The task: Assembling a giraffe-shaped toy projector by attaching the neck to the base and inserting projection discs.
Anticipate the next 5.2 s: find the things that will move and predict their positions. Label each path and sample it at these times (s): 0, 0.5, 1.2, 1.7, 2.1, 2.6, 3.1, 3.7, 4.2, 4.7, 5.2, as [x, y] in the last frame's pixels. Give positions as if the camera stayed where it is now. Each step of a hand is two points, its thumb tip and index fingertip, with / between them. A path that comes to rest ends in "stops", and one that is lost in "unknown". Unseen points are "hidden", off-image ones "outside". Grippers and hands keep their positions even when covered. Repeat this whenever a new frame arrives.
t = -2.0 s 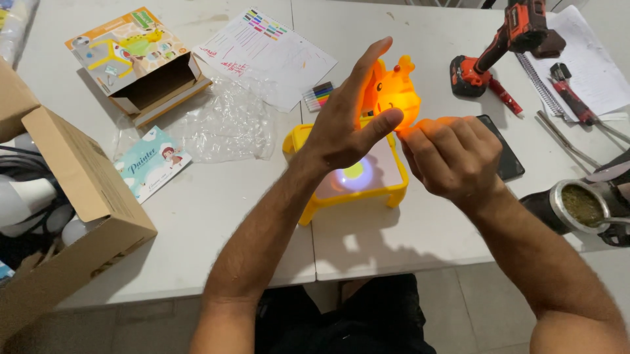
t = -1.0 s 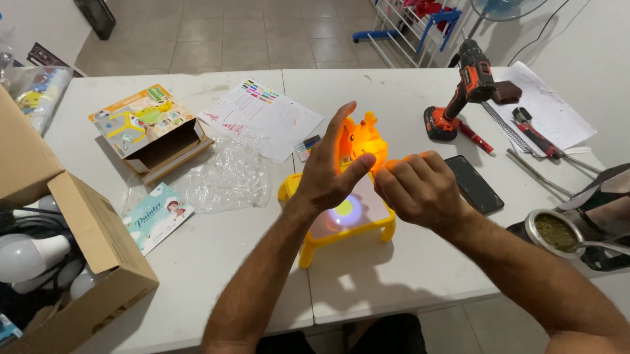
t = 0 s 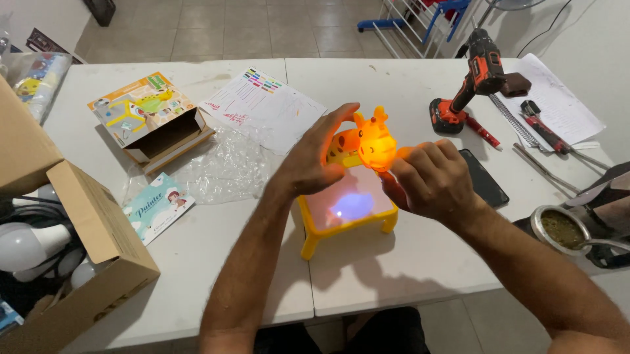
orange projection disc: [384, 174] [379, 175] [380, 181] [376, 184] [376, 167] [344, 251] [349, 310] [356, 317] [356, 320] [355, 320] [353, 316]
left hand: [341, 167]/[355, 102] [355, 156]/[358, 130] [360, 160]/[357, 131] [383, 211]/[400, 161] [378, 191]/[383, 146] [350, 270]/[347, 235] [355, 326]/[348, 291] [361, 334]/[351, 303] [360, 336]/[351, 306] [360, 336]/[350, 306] [359, 329]/[348, 301]
right hand: [380, 170]/[398, 170] [370, 179]/[395, 172] [380, 184]/[389, 192] [388, 178]/[387, 197] [387, 176]/[403, 170] [350, 264]/[353, 235] [351, 319]/[352, 296] [359, 328]/[361, 305] [360, 329]/[357, 305] [359, 328]/[361, 311] [359, 322]/[360, 315]

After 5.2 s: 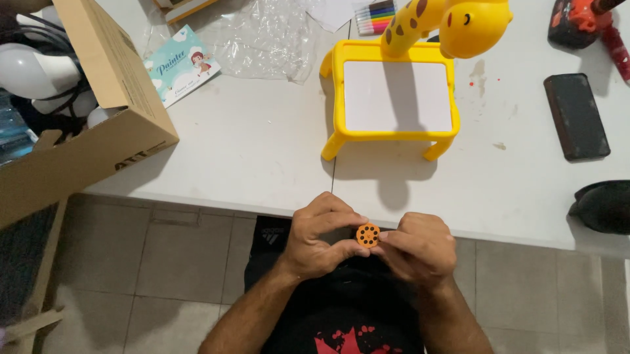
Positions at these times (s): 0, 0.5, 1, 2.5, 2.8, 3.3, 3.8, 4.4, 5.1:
right hand: [373, 242]/[376, 237] [374, 249]/[373, 245] [368, 249]/[363, 235] [371, 266]/[380, 229] [371, 268]/[376, 227] [372, 268]/[376, 227] [373, 273]/[378, 236] [365, 277]/[369, 248] [364, 273]/[374, 224]

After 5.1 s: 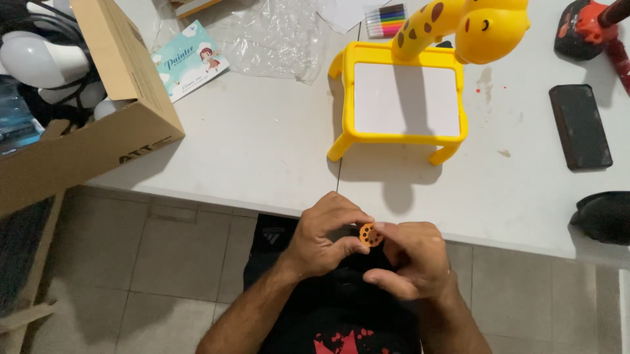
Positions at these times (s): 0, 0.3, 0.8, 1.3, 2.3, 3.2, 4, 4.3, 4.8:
orange projection disc: [371, 235] [374, 236] [423, 247] [486, 96] [467, 93] [469, 96] hidden hidden hidden
left hand: [370, 247]/[370, 221] [370, 248]/[373, 222] [402, 256]/[401, 232] [404, 256]/[412, 229] [387, 257]/[397, 235] [380, 255]/[389, 232] [372, 89]/[352, 43] [403, 76]/[402, 44] [397, 66]/[396, 47]
right hand: [367, 274]/[379, 225] [376, 254]/[386, 226] [400, 252]/[399, 233] [468, 110]/[473, 97] [461, 103]/[452, 102] [453, 104]/[457, 89] [451, 102]/[491, 49] [393, 64]/[404, 16] [393, 52]/[399, 21]

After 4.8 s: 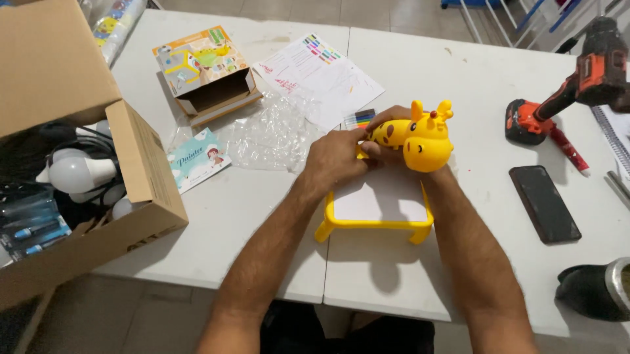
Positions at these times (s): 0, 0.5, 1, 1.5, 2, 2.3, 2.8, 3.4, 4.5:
yellow giraffe projector head and neck: [413, 139] [409, 143] [502, 129] [343, 123] [309, 117] [319, 122] [300, 114] [281, 116] [300, 115]
yellow spotted battery cover: hidden hidden hidden [370, 160] [328, 163] [332, 165] [340, 168] [393, 172] hidden
left hand: [368, 162]/[366, 146] [371, 163]/[369, 148] [380, 159]/[371, 139] [355, 146]/[362, 132] [313, 127]/[332, 117] [325, 132]/[343, 125] [302, 122]/[323, 115] [293, 136]/[306, 108] [310, 139]/[324, 122]
right hand: [364, 150]/[367, 127] [363, 153]/[367, 132] [401, 130]/[423, 105] [347, 176]/[361, 122] [326, 182]/[330, 136] [331, 187]/[344, 147] [352, 171]/[371, 152] [375, 146]/[399, 141] [337, 168]/[325, 146]

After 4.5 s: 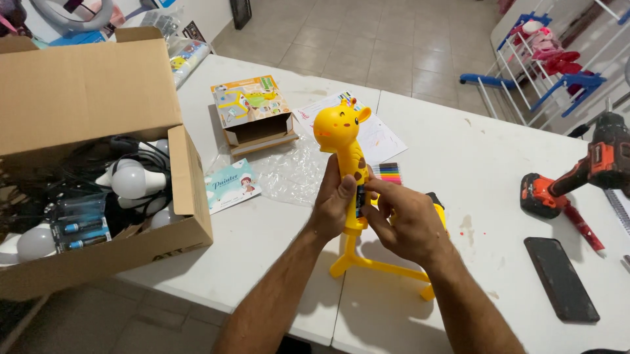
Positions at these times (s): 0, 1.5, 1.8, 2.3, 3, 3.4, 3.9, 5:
yellow giraffe projector head and neck: [348, 155] [282, 276] [310, 237] [296, 232] [314, 231] [322, 242] [321, 247] [321, 257]
black and blue battery: [359, 201] [255, 305] [258, 271] [262, 230] [275, 229] hidden hidden hidden
black and blue battery: hidden [276, 297] [275, 263] [272, 209] hidden hidden hidden hidden
black and blue battery: hidden hidden hidden hidden hidden [262, 250] [250, 261] hidden
left hand: [348, 177]/[361, 164] [269, 235]/[282, 239] [191, 199]/[227, 186] [249, 186]/[265, 191] [284, 227]/[286, 225] [292, 226]/[295, 215] [304, 223]/[302, 185] [289, 232]/[322, 204]
right hand: [366, 206]/[360, 185] [279, 259]/[270, 244] [310, 249]/[297, 230] [297, 223]/[279, 242] [321, 218]/[286, 223] [337, 229]/[289, 233] [337, 230]/[312, 269] [328, 233]/[307, 265]

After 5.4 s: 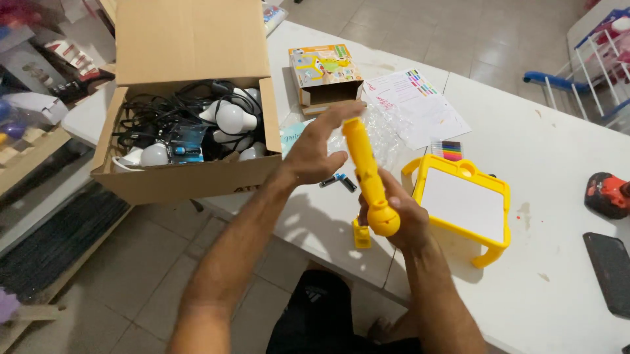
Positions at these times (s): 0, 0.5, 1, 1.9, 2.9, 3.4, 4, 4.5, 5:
yellow giraffe projector head and neck: [370, 181] [366, 183] [397, 194] [385, 234] [325, 283] [346, 282] [351, 277] [355, 264] [359, 269]
yellow spotted battery cover: [361, 234] [361, 234] [361, 234] [361, 234] [364, 228] [369, 254] [381, 256] [376, 249] [379, 249]
black and blue battery: hidden [342, 174] [336, 174] [319, 171] stops
left hand: [344, 152]/[361, 119] [314, 141]/[335, 141] [351, 183]/[363, 181] [350, 195]/[372, 172] [313, 239]/[336, 237] [335, 240]/[348, 223] [342, 246]/[349, 224] [346, 255]/[354, 227] [350, 259]/[353, 228]
right hand: [398, 200]/[369, 166] [375, 190]/[362, 175] [414, 200]/[389, 206] [411, 251]/[363, 225] [366, 245]/[374, 210] [364, 269]/[377, 253] [369, 268]/[381, 258] [359, 262]/[372, 247] [362, 262]/[374, 246]

